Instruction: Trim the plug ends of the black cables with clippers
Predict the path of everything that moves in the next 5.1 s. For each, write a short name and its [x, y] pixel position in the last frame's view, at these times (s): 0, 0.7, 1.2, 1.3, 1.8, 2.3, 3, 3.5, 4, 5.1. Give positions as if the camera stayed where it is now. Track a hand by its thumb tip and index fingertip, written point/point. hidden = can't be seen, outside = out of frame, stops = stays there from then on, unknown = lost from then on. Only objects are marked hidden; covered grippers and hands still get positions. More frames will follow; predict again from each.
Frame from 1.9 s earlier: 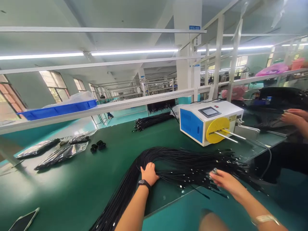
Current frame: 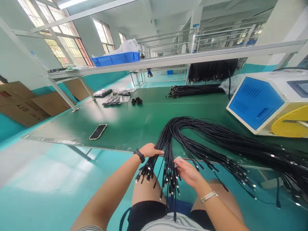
metal nail clippers: [177, 161] [181, 166] [200, 185] [200, 190] [202, 200] [209, 202] [184, 194] [197, 186] [206, 182] [207, 183]
black cable: hidden [183, 196] [177, 213] [178, 209] [193, 204] [201, 190] [187, 204] [185, 204] [186, 178] [184, 192]
left hand: [161, 152]/[156, 153] [167, 165]/[163, 166] [180, 225]/outside [180, 216]/[185, 230] [203, 213]/[207, 224] [181, 172]/[183, 164] [192, 229]/[191, 217] [196, 212]/[195, 218] [199, 184]/[198, 188] [202, 192]/[200, 192]
right hand: [175, 160]/[172, 161] [179, 164]/[177, 166] [198, 186]/[197, 184] [198, 190]/[197, 188] [206, 198]/[199, 201] [209, 197]/[204, 207] [186, 191]/[182, 198] [199, 185]/[195, 185] [204, 183]/[203, 181] [206, 185]/[204, 183]

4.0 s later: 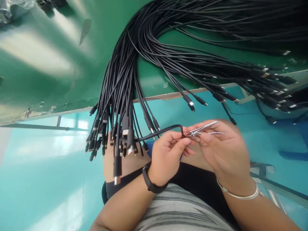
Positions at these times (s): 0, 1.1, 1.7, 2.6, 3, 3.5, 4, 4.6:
metal nail clippers: [203, 130] [206, 132] [211, 141] [212, 137] [209, 139] [208, 140] [211, 142] [212, 149]
black cable: [166, 130] [162, 155] [162, 154] [163, 153] [164, 154] [165, 155] [161, 150] [160, 147]
left hand: [190, 137]/[187, 139] [194, 147]/[189, 146] [193, 151]/[190, 149] [191, 150]/[192, 148] [187, 151]/[200, 146] [185, 153]/[198, 146] [185, 150]/[200, 159] [187, 150]/[193, 160]
right hand: [199, 132]/[197, 128] [204, 136]/[201, 132] [202, 148]/[204, 138] [205, 141]/[207, 136] [201, 143]/[201, 138] [198, 144]/[201, 140] [205, 149]/[208, 139] [200, 156]/[208, 143]

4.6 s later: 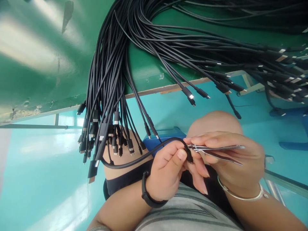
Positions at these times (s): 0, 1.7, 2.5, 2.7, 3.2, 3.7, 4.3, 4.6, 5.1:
metal nail clippers: [216, 150] [254, 114] [174, 114] [173, 113] [173, 112] [172, 113] stops
black cable: [156, 148] [180, 84] [165, 84] stops
black cable: hidden [150, 110] [155, 112] [157, 111] [154, 113] [157, 114] stops
left hand: [186, 150]/[193, 161] [149, 115]/[163, 118] [165, 128]/[165, 126] [167, 126]/[164, 128] [170, 128]/[163, 127] [164, 124]/[168, 127] [165, 125]/[168, 129] stops
right hand: [201, 157]/[211, 144] [219, 121]/[231, 113] [169, 112]/[172, 113] [168, 111]/[171, 112] [168, 111]/[171, 110] [168, 113]/[170, 112] [165, 112]/[167, 112] [164, 116]/[167, 112] [165, 115]/[168, 112]

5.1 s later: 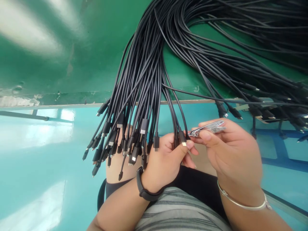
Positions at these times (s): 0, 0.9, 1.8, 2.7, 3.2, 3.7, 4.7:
metal nail clippers: [207, 128] [218, 138] [224, 118] [195, 122] [195, 122] [199, 119] [198, 121]
black cable: [185, 124] [188, 127] [206, 106] hidden hidden hidden hidden
left hand: [196, 139]/[195, 143] [191, 142]/[199, 152] [192, 148]/[189, 128] [185, 133]/[180, 140] [185, 134]/[180, 141] [191, 135]/[177, 136] [187, 132]/[185, 136]
right hand: [200, 129]/[201, 126] [199, 141]/[210, 135] [211, 121]/[212, 116] [194, 123]/[192, 121] [191, 120]/[191, 120] [197, 118]/[196, 118] [194, 118]/[193, 118]

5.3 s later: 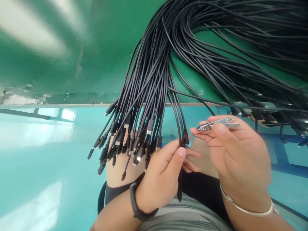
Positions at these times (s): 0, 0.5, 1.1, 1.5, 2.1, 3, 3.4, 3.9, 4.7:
metal nail clippers: [215, 124] [228, 132] [205, 128] [204, 130] [202, 133] [204, 134] [213, 142] [208, 147] [201, 133]
black cable: [184, 124] [183, 127] [177, 118] [192, 116] stops
black cable: [181, 132] [181, 134] [174, 132] [177, 131] [180, 130] stops
black cable: hidden [173, 137] [168, 141] [170, 141] [172, 140] stops
left hand: [184, 144]/[195, 143] [187, 148]/[185, 152] [181, 148]/[183, 149] [191, 145]/[182, 148] [193, 145]/[182, 150] [190, 146]/[181, 151] [179, 148]/[187, 152] [180, 147]/[188, 152] [184, 143]/[189, 152]
right hand: [215, 122]/[212, 122] [226, 130]/[218, 131] [214, 124]/[204, 125] unknown

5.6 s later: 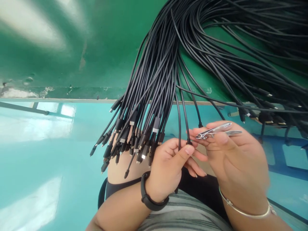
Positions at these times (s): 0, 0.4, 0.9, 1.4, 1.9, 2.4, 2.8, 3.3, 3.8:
metal nail clippers: [214, 132] [214, 135] [237, 126] [215, 162] [216, 168] [219, 173] [218, 167] [214, 159] [210, 152]
black cable: [187, 130] [210, 123] [210, 123] [210, 123] [210, 123] [210, 123] [210, 123] [210, 123] hidden
black cable: [180, 140] [196, 151] [206, 141] [182, 140] [184, 141] [186, 142] [189, 143] [216, 142] [271, 140]
left hand: [192, 142]/[195, 151] [206, 174]/[213, 177] [203, 167]/[198, 157] [192, 171]/[208, 182] [191, 175]/[209, 185] [191, 174]/[206, 184] [194, 176]/[207, 186] [211, 184]/[212, 174] [148, 130]/[128, 103]
right hand: [213, 131]/[208, 128] [207, 139]/[205, 139] [223, 128]/[226, 122] [213, 169]/[208, 159] [211, 170]/[211, 165] [210, 174]/[211, 172] [210, 166]/[211, 165] unknown

